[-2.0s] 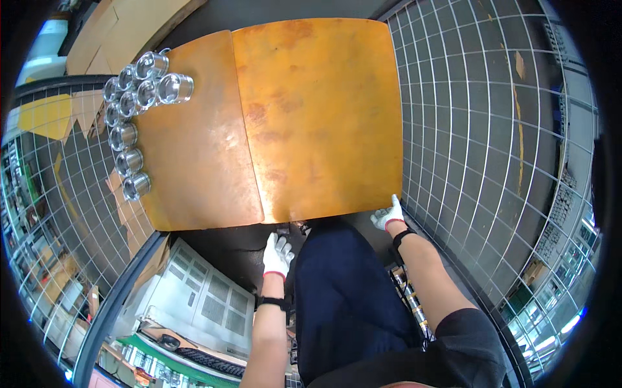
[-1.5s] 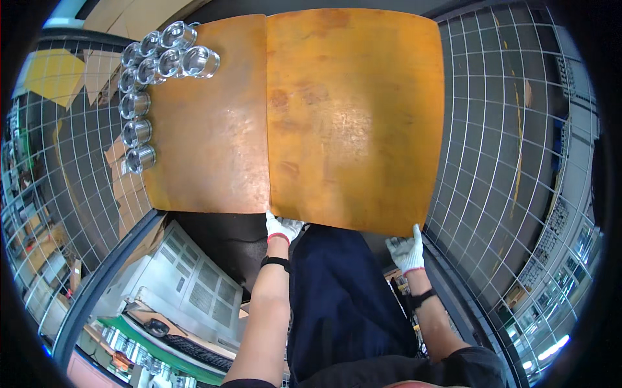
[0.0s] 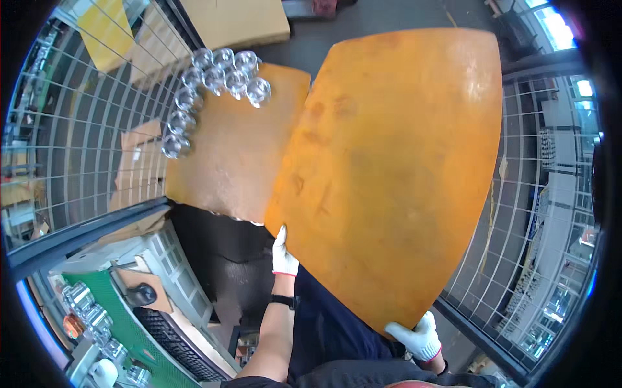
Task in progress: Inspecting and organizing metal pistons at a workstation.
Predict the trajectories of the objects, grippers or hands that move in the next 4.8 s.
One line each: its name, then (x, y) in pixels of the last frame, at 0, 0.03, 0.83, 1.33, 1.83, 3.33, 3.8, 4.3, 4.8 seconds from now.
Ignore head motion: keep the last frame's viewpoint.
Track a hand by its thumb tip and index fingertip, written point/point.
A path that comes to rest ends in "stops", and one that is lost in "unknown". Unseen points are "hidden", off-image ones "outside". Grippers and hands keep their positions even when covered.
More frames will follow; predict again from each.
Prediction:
orange divider board: (389, 175) (391, 178) hidden hidden outside outside outside outside outside
left hand: (281, 228)/(289, 220) (278, 229)/(284, 219) outside outside outside (415, 352)/(409, 353) (408, 354)/(408, 347) (376, 356)/(384, 361) (356, 361)/(359, 363)
right hand: (388, 329)/(390, 316) (391, 333)/(393, 320) (458, 262)/(432, 242) (437, 138)/(331, 78) outside (312, 386)/(303, 381) (337, 384)/(327, 380) (331, 380)/(323, 372) (286, 310)/(285, 300)

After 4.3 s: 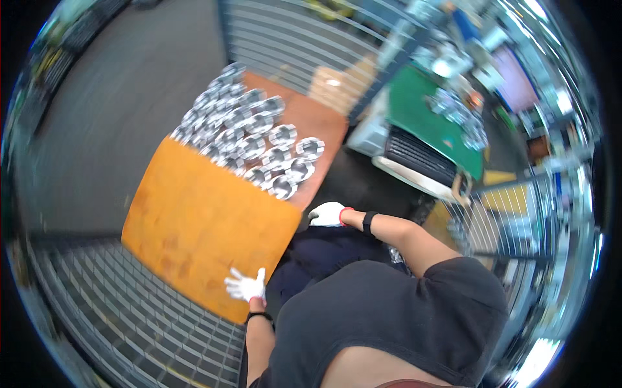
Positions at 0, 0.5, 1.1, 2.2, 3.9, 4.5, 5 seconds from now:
orange divider board: (209, 225) (286, 154) stops
silver metal piston: (439, 102) (439, 102) (439, 102) (439, 102) (430, 102) (400, 122) (364, 159)
silver metal piston: hidden (443, 108) (443, 108) (441, 121) (452, 169) (436, 100) (432, 99)
left hand: (262, 271)/(229, 270) (250, 241)/(235, 238) (373, 189)/(369, 183) (415, 134)/(409, 129) (439, 115)/(437, 104) (398, 117)/(384, 115) (354, 152)/(350, 157)
right hand: (312, 225)/(311, 219) (387, 236)/(385, 236) (379, 248)/(376, 249) (451, 117)/(447, 112) (460, 162)/(452, 163) (433, 102)/(439, 94) (429, 97)/(433, 90)

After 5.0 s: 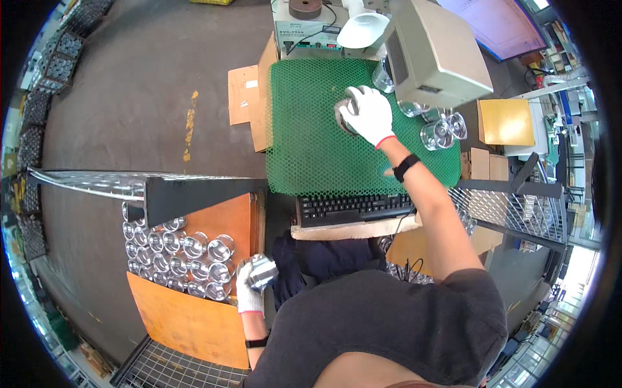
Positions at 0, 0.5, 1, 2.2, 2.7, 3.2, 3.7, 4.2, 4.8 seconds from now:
silver metal piston: (259, 272) (308, 226) (347, 247) (310, 88) stops
silver metal piston: (351, 110) (365, 114) (365, 114) (365, 114) (365, 114) (365, 114) (365, 114) (365, 114) (353, 108)
silver metal piston: (436, 135) (436, 135) (436, 135) (436, 135) (436, 135) (418, 168) (279, 230) (380, 202) (407, 154)
left hand: (249, 263)/(253, 256) (317, 234)/(297, 195) (326, 216)/(347, 212) (259, 227)/(267, 224) (298, 192)/(301, 192) (298, 200)/(300, 197) (250, 224)/(263, 205) (372, 191)/(370, 194) (356, 119)/(336, 96)
right hand: (345, 108)/(351, 89) (344, 218)/(330, 218) (368, 217)/(344, 222) (304, 98)/(304, 93) (400, 169)/(404, 172) (412, 169)/(419, 164) (304, 225)/(292, 215) (389, 192)/(373, 172) (414, 142)/(408, 139)

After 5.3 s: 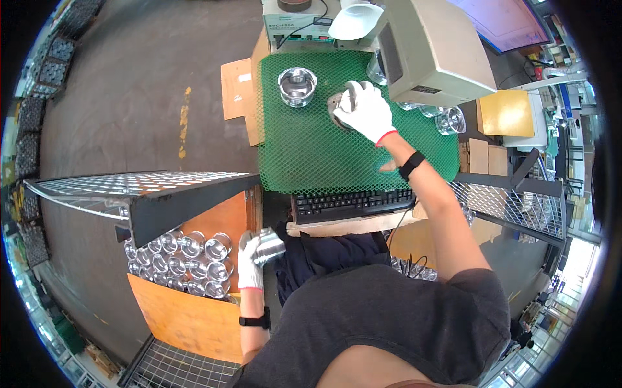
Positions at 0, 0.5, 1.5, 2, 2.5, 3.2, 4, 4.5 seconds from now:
silver metal piston: (265, 246) (261, 239) (307, 176) (293, 119) stops
silver metal piston: (408, 105) (408, 105) (408, 105) (408, 105) (410, 94) (310, 220) (392, 211) (403, 150)
left hand: (256, 239)/(252, 230) (256, 229)/(260, 218) (266, 213)/(281, 205) (261, 210)/(276, 207) (299, 195)/(308, 194) (282, 206)/(297, 196) (359, 174)/(348, 161) (359, 119)/(334, 84)
right hand: (338, 106)/(351, 87) (342, 111)/(354, 87) (321, 174)/(315, 179) (304, 134)/(303, 140) (414, 108)/(411, 100) (334, 224)/(320, 208) (401, 200)/(387, 197) (404, 142)/(407, 130)

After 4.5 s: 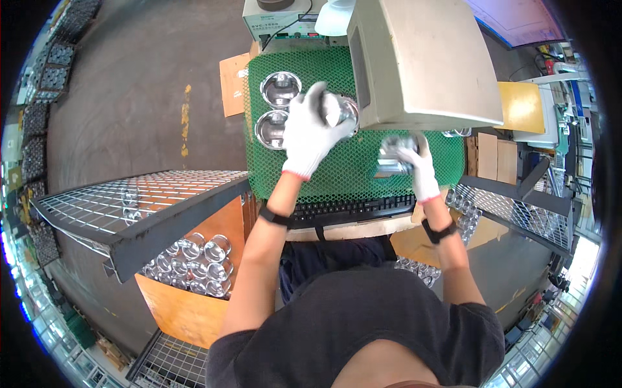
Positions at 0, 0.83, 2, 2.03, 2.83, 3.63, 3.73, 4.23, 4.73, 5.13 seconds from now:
silver metal piston: (335, 111) (251, 254) (300, 160) (295, 159) (295, 165) stops
silver metal piston: (398, 156) (334, 112) (346, 116) (346, 116) (346, 116) (346, 116) (346, 116) (346, 116) (341, 101) (283, 204)
silver metal piston: (456, 132) (456, 132) (456, 132) (456, 132) (448, 132) (250, 242) (243, 244) (376, 218) (403, 174) (345, 106)
left hand: (346, 127)/(318, 89) (243, 251)/(242, 238) (272, 218)/(279, 209) (272, 219)/(279, 210) (298, 199)/(301, 193) (219, 234)/(239, 213) (207, 232)/(228, 215) (327, 200)/(321, 189) (351, 121)/(340, 90) (282, 206)/(266, 169)
right hand: (399, 148)/(404, 133) (326, 108)/(335, 90) (309, 162)/(312, 162) (307, 161)/(312, 161) (440, 133)/(444, 132) (273, 247)/(269, 231) (279, 252)/(274, 223) (389, 201)/(376, 200) (412, 157)/(406, 154) (329, 114)/(341, 87)

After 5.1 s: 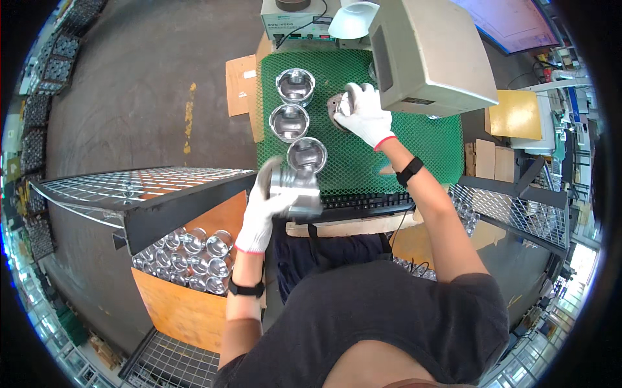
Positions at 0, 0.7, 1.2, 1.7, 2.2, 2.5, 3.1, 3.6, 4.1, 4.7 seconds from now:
silver metal piston: (294, 192) (262, 234) (319, 241) (350, 169) (343, 164) stops
silver metal piston: (350, 105) (351, 112) (351, 112) (351, 112) (351, 112) (351, 112) (351, 112) (351, 112) (351, 112) (316, 118)
silver metal piston: (435, 103) (435, 103) (435, 103) (435, 103) (435, 101) (432, 109) (329, 226) (278, 223) (415, 199) (360, 114)
left hand: (292, 195)/(275, 161) (252, 225)/(261, 214) (297, 222)/(315, 217) (288, 210)/(295, 204) (286, 209)/(291, 205) (294, 203)/(298, 199) (280, 204)/(292, 199) (244, 206)/(270, 196) (354, 153)/(349, 131) (329, 127)/(296, 92)
right hand: (334, 112)/(345, 87) (334, 143)/(344, 120) (326, 239)/(320, 233) (357, 170)/(355, 164) (419, 113)/(425, 105) (431, 122)/(430, 116) (333, 235)/(337, 225) (320, 235)/(309, 193) (430, 183)/(417, 183) (353, 119)/(366, 101)

